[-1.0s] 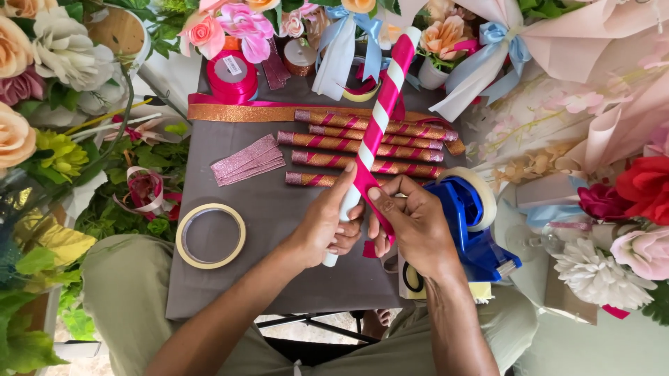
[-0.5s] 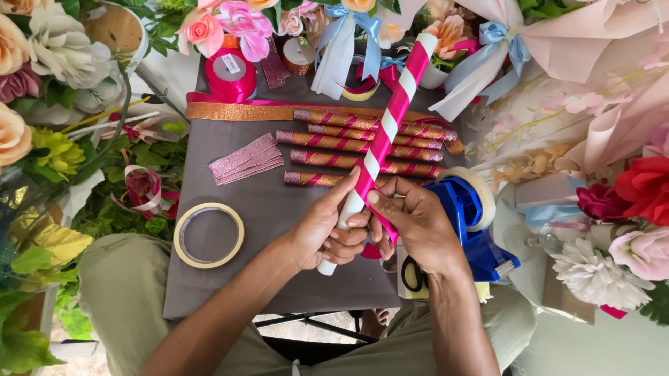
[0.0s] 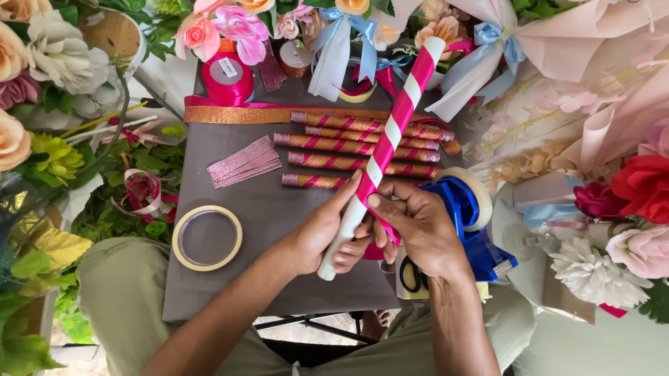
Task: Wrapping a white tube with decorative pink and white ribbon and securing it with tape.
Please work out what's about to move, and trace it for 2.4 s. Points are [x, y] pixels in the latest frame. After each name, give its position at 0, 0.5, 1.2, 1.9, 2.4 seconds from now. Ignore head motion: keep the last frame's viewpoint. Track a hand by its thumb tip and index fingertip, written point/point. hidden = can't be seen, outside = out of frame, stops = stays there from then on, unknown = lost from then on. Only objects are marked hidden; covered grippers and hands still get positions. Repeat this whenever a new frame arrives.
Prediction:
white tube with pink spiral stripes: [382, 157] [390, 145] [384, 143] [395, 140] [385, 138]
left hand: [353, 168]/[357, 231] [362, 181]/[364, 234] [351, 166]/[353, 225] [364, 177]/[367, 234] [354, 175]/[357, 232]

